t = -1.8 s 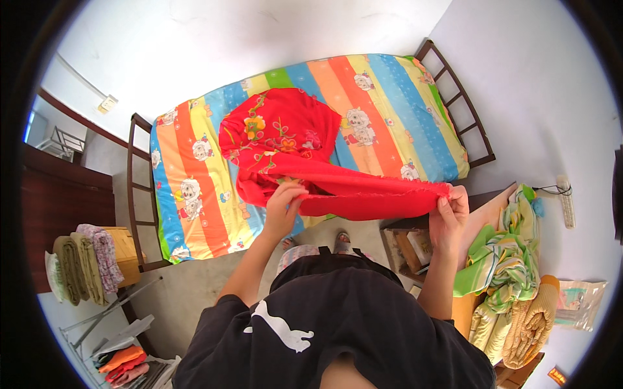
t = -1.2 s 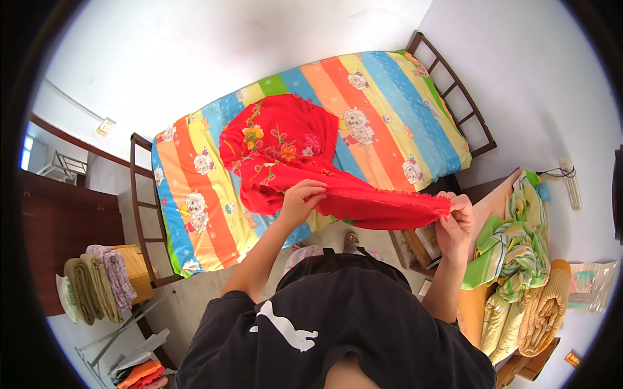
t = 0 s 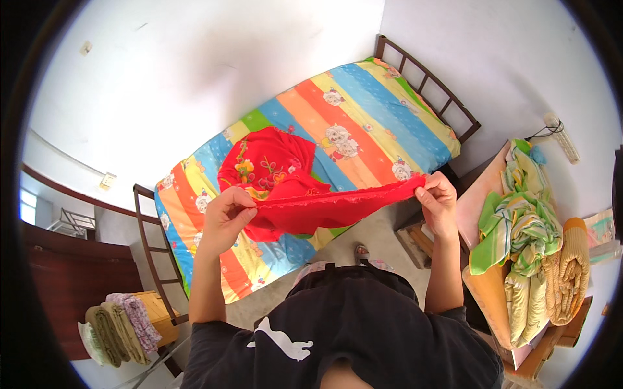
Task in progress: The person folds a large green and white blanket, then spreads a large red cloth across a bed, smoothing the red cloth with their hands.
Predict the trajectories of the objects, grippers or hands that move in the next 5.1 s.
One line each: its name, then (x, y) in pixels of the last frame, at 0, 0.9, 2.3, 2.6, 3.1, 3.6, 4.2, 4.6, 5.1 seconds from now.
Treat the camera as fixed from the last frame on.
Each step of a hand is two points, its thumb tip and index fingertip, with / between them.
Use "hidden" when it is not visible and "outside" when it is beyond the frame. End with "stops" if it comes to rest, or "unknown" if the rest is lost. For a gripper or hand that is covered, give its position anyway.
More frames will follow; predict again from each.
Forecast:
large red floral cloth: (297, 190) (250, 205) (344, 206) (355, 193) (344, 195) (326, 207) (334, 211) (336, 212) (348, 197)
left hand: (258, 210)/(254, 207) (311, 228)/(300, 218) (314, 218)/(326, 223) (329, 193)/(333, 187) (343, 219)/(345, 209) (306, 205)/(307, 197) (329, 213)/(335, 196) (324, 211)/(328, 206) (262, 173)/(267, 167)
right hand: (413, 189)/(421, 191) (317, 227)/(311, 216) (462, 198)/(445, 189) (484, 189)/(460, 175) (477, 178)/(462, 169) (456, 235)/(453, 235) (453, 283)/(440, 272) (456, 276)/(443, 268) (479, 181)/(475, 178)

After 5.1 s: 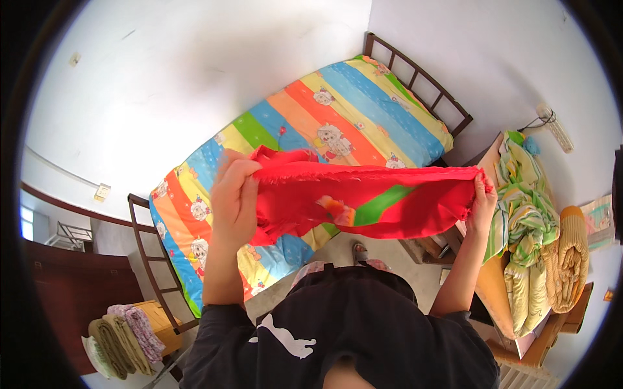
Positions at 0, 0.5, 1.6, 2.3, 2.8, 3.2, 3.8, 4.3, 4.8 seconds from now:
large red floral cloth: (346, 196) (317, 196) (288, 207) (308, 213) (323, 220) (333, 224) (326, 221) (336, 184) (313, 209)
left hand: (258, 176)/(263, 171) (303, 200)/(302, 200) (336, 232)/(331, 218) (235, 201)/(238, 197) (324, 189)/(331, 186) (328, 205)/(334, 205) (302, 215)/(303, 211) (241, 175)/(241, 168) (313, 218)/(311, 215)
right hand: (476, 175)/(472, 172) (447, 157)/(443, 153) (371, 226)/(376, 230) (395, 241)/(396, 240) (392, 286)/(410, 274) (400, 286)/(418, 276) (414, 260)/(425, 256) (463, 172)/(461, 169) (393, 181)/(391, 171)

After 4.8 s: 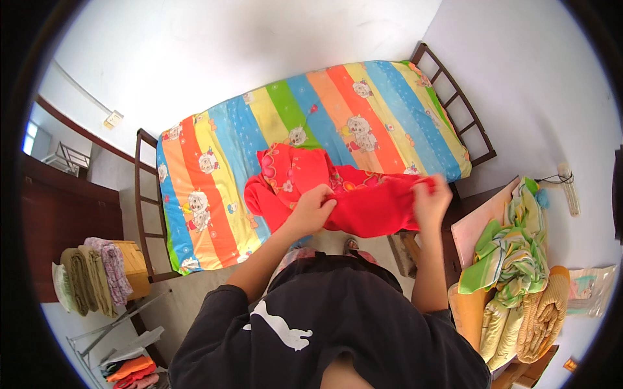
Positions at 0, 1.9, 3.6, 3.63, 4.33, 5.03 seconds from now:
large red floral cloth: (336, 193) (340, 221) (329, 211) (330, 211) (336, 211) (352, 209)
left hand: (334, 201)/(331, 197) (355, 213)/(359, 214) (313, 233)/(318, 228) (313, 235)/(318, 229) (314, 225)/(322, 221) (285, 187)/(285, 183)
right hand: (419, 189)/(420, 179) (401, 283)/(413, 280) (409, 254)/(415, 252) (411, 253)/(417, 252) (413, 258)/(421, 258) (445, 216)/(447, 220)

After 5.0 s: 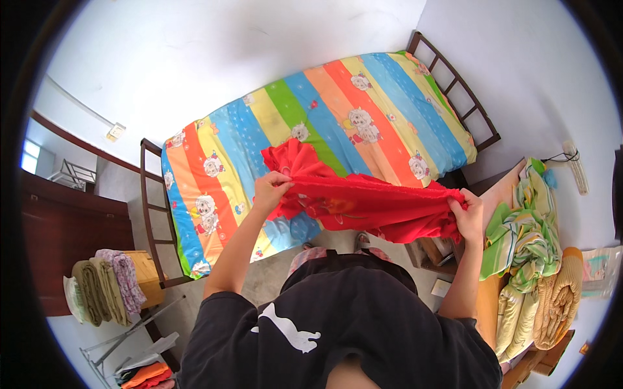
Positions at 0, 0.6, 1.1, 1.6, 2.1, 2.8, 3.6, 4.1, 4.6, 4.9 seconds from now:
large red floral cloth: (355, 199) (372, 188) (298, 195) (322, 201) (299, 195) (344, 217) (314, 197) (314, 199) (315, 202) (319, 205)
left hand: (287, 184)/(288, 179) (272, 168)/(271, 164) (341, 197)/(343, 192) (331, 223)/(331, 212) (182, 170)/(181, 162) (347, 207)/(356, 203) (305, 229)/(303, 219) (336, 226)/(325, 209) (303, 219)/(304, 211) (299, 214)/(304, 202)
right hand: (450, 200)/(452, 203) (490, 165)/(487, 156) (338, 217)/(334, 186) (385, 220)/(387, 213) (401, 220)/(404, 212) (407, 253)/(428, 253) (383, 210)/(382, 200) (388, 201)/(389, 196) (385, 213)/(385, 207) (378, 235)/(379, 227)

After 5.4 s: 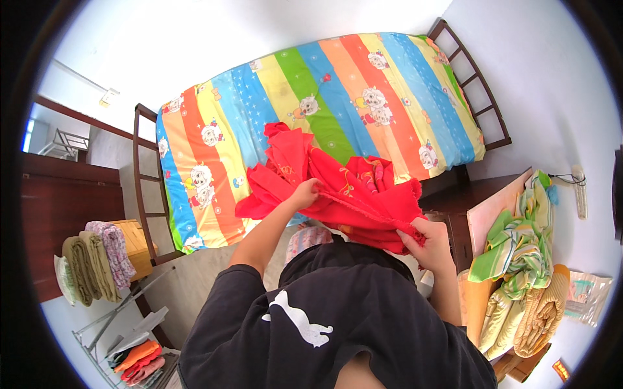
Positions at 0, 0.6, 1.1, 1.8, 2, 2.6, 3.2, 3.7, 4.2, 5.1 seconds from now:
large red floral cloth: (336, 193) (334, 190) (334, 189) (332, 188) (330, 188) (351, 165) (360, 182) (310, 187) (329, 196) (349, 198)
left hand: (316, 193)/(322, 184) (323, 200)/(324, 193) (319, 197)/(324, 186) (310, 193)/(314, 185) (306, 190)/(309, 183) (227, 125)/(216, 115) (328, 172)/(325, 169) (351, 205)/(351, 198) (322, 215)/(325, 205) (305, 194)/(304, 189)
right hand: (401, 235)/(406, 231) (397, 231)/(400, 226) (403, 229)/(405, 225) (403, 226)/(405, 222) (401, 228)/(403, 224) (516, 180)/(511, 174) (434, 140)/(434, 141) (352, 216)/(355, 207) (380, 224)/(398, 220) (430, 216)/(432, 211)

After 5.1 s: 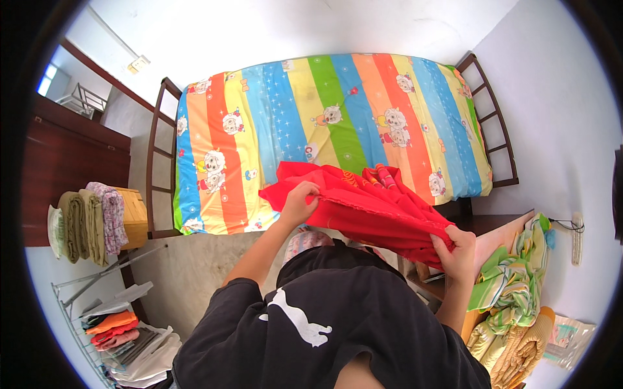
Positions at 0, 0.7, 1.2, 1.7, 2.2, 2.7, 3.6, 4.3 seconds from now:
large red floral cloth: (360, 209) (362, 211) (369, 215) (366, 215) (365, 221) (359, 221) (358, 209) (368, 215)
left hand: (316, 198)/(317, 193) (351, 198)/(346, 190) (356, 198)/(352, 190) (354, 196)/(351, 186) (319, 195)/(321, 195) (334, 217)/(335, 212) (316, 209)/(324, 201) (337, 224)/(342, 221)
right hand: (434, 237)/(437, 233) (430, 246)/(442, 254) (433, 250)/(446, 259) (425, 253)/(442, 263) (413, 276)/(433, 280) unknown

